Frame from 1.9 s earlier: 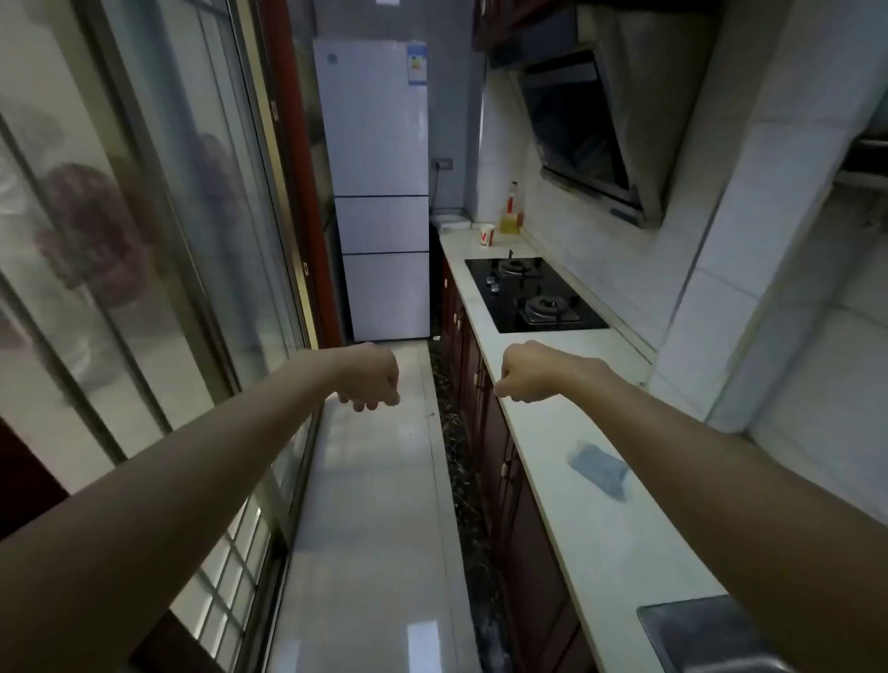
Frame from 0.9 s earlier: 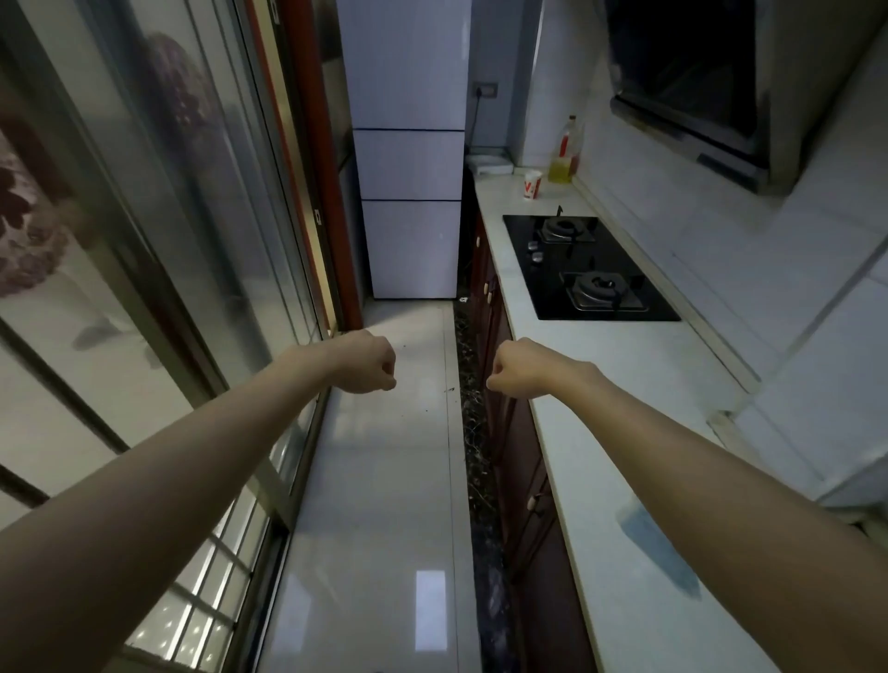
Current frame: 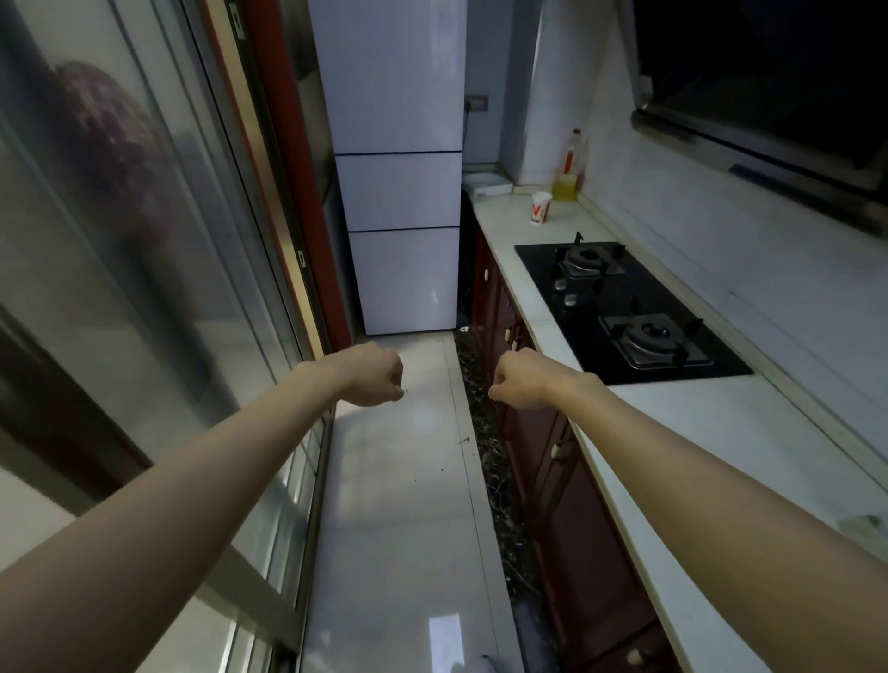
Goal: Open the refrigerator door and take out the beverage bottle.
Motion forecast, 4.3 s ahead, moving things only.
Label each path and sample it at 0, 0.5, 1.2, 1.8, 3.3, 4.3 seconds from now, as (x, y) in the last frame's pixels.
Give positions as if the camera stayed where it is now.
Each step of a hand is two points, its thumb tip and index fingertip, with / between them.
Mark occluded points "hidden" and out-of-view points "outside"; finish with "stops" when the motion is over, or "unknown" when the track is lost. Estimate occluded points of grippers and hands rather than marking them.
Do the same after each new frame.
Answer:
white upper refrigerator door: (391, 49) (391, 49) (391, 49) (391, 49) (391, 49) (370, 52)
left hand: (403, 390)/(393, 390) (404, 306)/(394, 311) (364, 240)/(359, 245) (366, 215)/(359, 221) (363, 154)/(358, 160) (343, 130)/(337, 123)
right hand: (498, 386)/(517, 389) (472, 305)/(484, 314) (417, 241)/(424, 243) (413, 214)/(418, 218) (389, 144)/(394, 148) (331, 106)/(332, 103)

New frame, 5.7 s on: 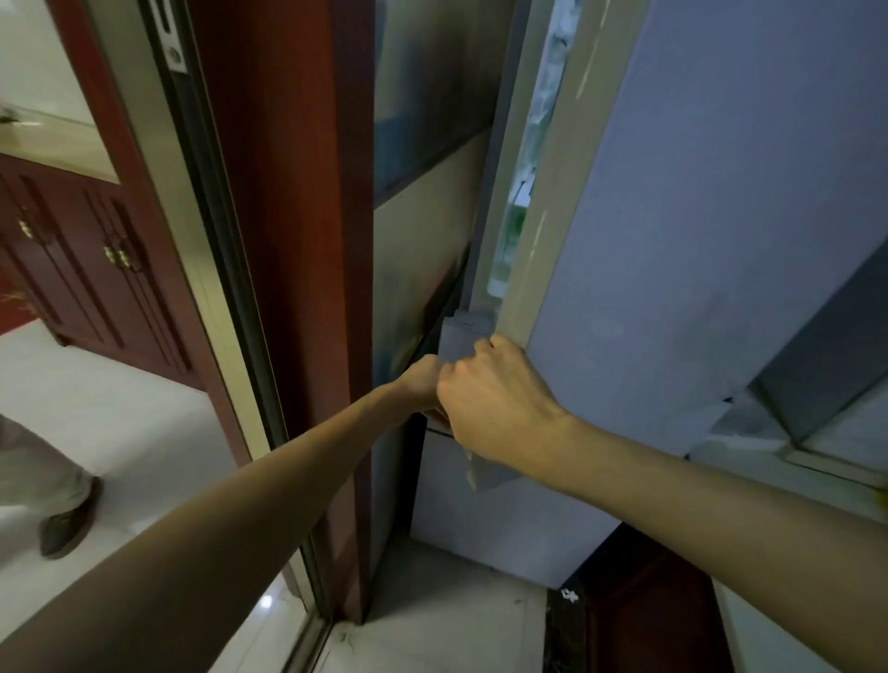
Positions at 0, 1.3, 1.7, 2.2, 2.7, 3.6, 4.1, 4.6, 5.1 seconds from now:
white upper refrigerator door: (708, 180) outside outside outside outside stops
large green beverage bottle: hidden (618, 177) (618, 177) (618, 177) (618, 177) (618, 177) (620, 177) (627, 176) (639, 171)
green bottle cap: hidden (622, 187) (622, 187) (622, 187) (622, 187) (622, 187) (629, 194) (635, 200) (653, 128)
left hand: (451, 375)/(450, 368) (691, 523)/(717, 492) (665, 494)/(672, 482) (592, 344)/(594, 347) (554, 306)/(553, 314) (623, 205)/(623, 207) (608, 207)/(640, 178) (631, 210)/(654, 188) (676, 135)/(668, 130)
right hand: (457, 395)/(464, 385) (776, 560)/(762, 537) (802, 506)/(831, 532) (700, 336)/(699, 343) (641, 335)/(656, 347) (643, 248)/(650, 264) (644, 229)/(647, 236) (649, 229)/(651, 237) (650, 239)/(656, 245)

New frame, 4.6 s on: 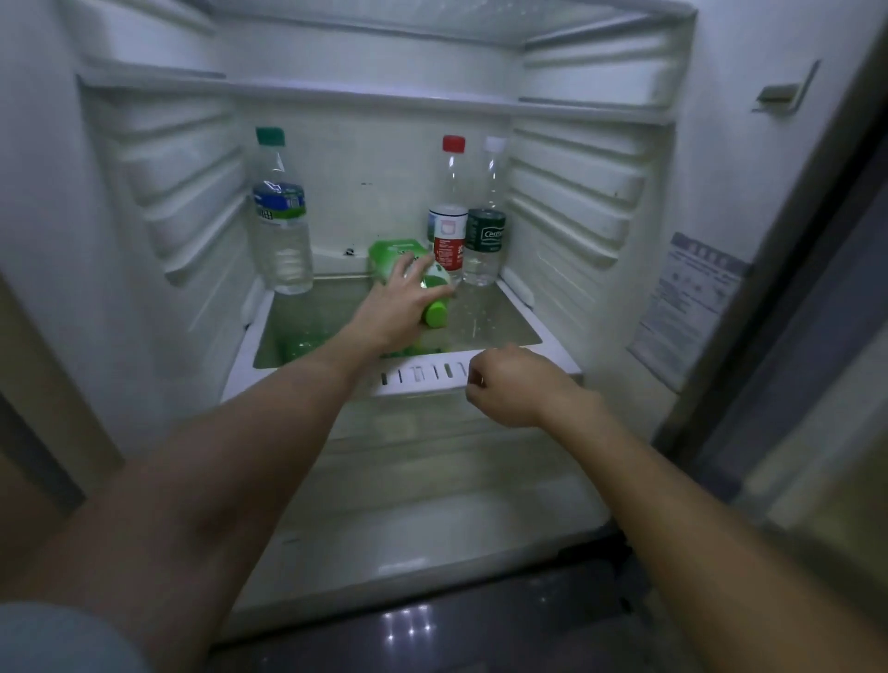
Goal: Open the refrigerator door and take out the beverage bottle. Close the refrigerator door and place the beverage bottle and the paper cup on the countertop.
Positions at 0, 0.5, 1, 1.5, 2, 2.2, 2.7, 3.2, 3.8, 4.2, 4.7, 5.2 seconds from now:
white upper refrigerator door: (846, 472) (846, 472) (846, 472) (846, 472) (846, 472) (846, 472) (846, 472) outside outside outside outside (439, 416)
large green beverage bottle: (409, 273) (422, 296) (415, 462) outside outside outside hidden hidden hidden hidden hidden hidden
green bottle cap: (434, 314) (416, 235) (412, 324) (410, 638) outside outside hidden hidden hidden hidden hidden hidden
left hand: (433, 328)/(453, 287) (458, 242)/(442, 230) (474, 335)/(452, 353) (482, 663)/(452, 651) outside outside unknown
right hand: (473, 382)/(480, 386) (484, 420)/(496, 421) (494, 537)/(522, 549) outside outside outside unknown

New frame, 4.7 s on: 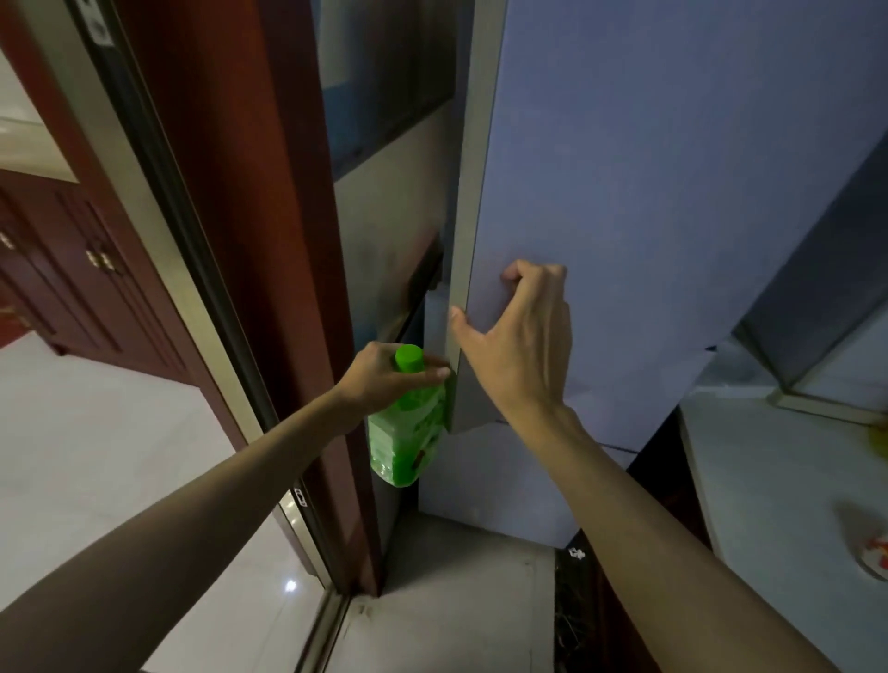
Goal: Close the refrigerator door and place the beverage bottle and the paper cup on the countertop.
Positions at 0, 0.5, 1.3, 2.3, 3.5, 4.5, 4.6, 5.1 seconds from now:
white upper refrigerator door: (638, 160) (616, 130) (623, 120) (759, 309) (759, 309) (759, 309) (759, 309) hidden
large green beverage bottle: (407, 427) (400, 372) (491, 302) (683, 436) (852, 474) (882, 470) outside outside
white paper cup with red logo: (875, 555) (875, 555) (875, 555) (875, 555) outside outside outside outside
green bottle cap: (409, 358) (409, 314) (488, 247) (723, 387) outside outside outside outside
left hand: (447, 373)/(445, 365) (438, 329)/(438, 325) (518, 259)/(512, 257) (750, 421)/(745, 418) outside outside outside outside
right hand: (452, 310)/(510, 278) (501, 243)/(509, 197) (557, 241)/(536, 197) (827, 455)/(816, 445) outside outside outside outside

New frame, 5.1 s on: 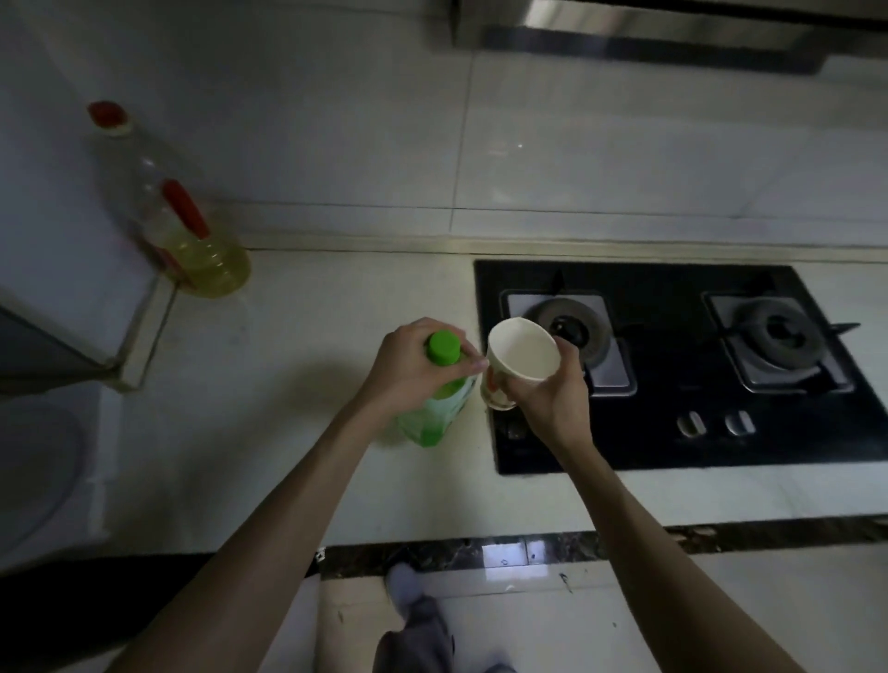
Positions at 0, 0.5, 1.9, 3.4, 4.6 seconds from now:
large green beverage bottle: (436, 401) (640, 571) outside outside outside
white paper cup with red logo: (519, 361) (752, 544) outside outside outside
green bottle cap: (443, 347) (653, 497) outside outside outside
left hand: (484, 365)/(474, 355) (713, 534)/(695, 517) outside outside outside
right hand: (495, 372)/(545, 333) (713, 546)/(784, 514) outside outside outside

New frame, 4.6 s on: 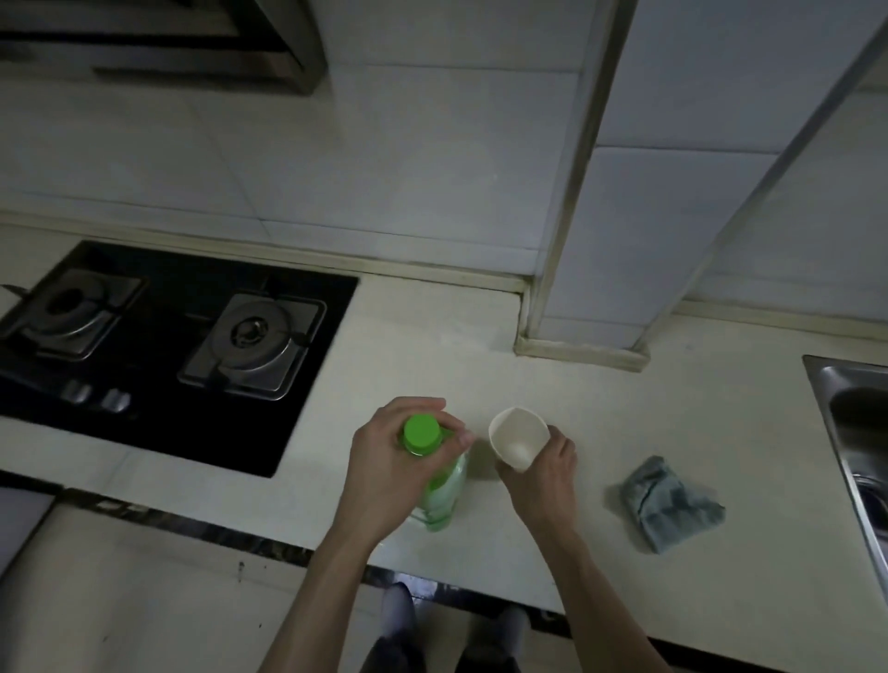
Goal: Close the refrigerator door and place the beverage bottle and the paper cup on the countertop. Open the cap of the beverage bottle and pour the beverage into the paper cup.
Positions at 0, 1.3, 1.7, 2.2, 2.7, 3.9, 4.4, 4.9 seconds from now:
large green beverage bottle: (438, 484) (329, 430) (340, 383) (418, 414) (400, 415) (411, 424) (416, 427) (427, 438)
white paper cup with red logo: (518, 440) hidden (535, 453) stops
green bottle cap: (422, 432) (333, 365) (361, 305) hidden hidden (514, 363) (516, 379) (531, 395)
left hand: (474, 436)/(464, 430) (382, 436)/(323, 336) (403, 441)/(341, 337) (409, 457)/(404, 381) (384, 476)/(407, 369) (395, 480)/(427, 378) (396, 483)/(429, 380) (406, 494)/(442, 394)
right hand: (496, 471)/(541, 433) (314, 380)/(336, 359) (336, 306)/(369, 300) (507, 335)/(535, 404) (499, 333)/(523, 403) (498, 361)/(524, 376) (506, 354)/(517, 370) (527, 397)/(518, 376)

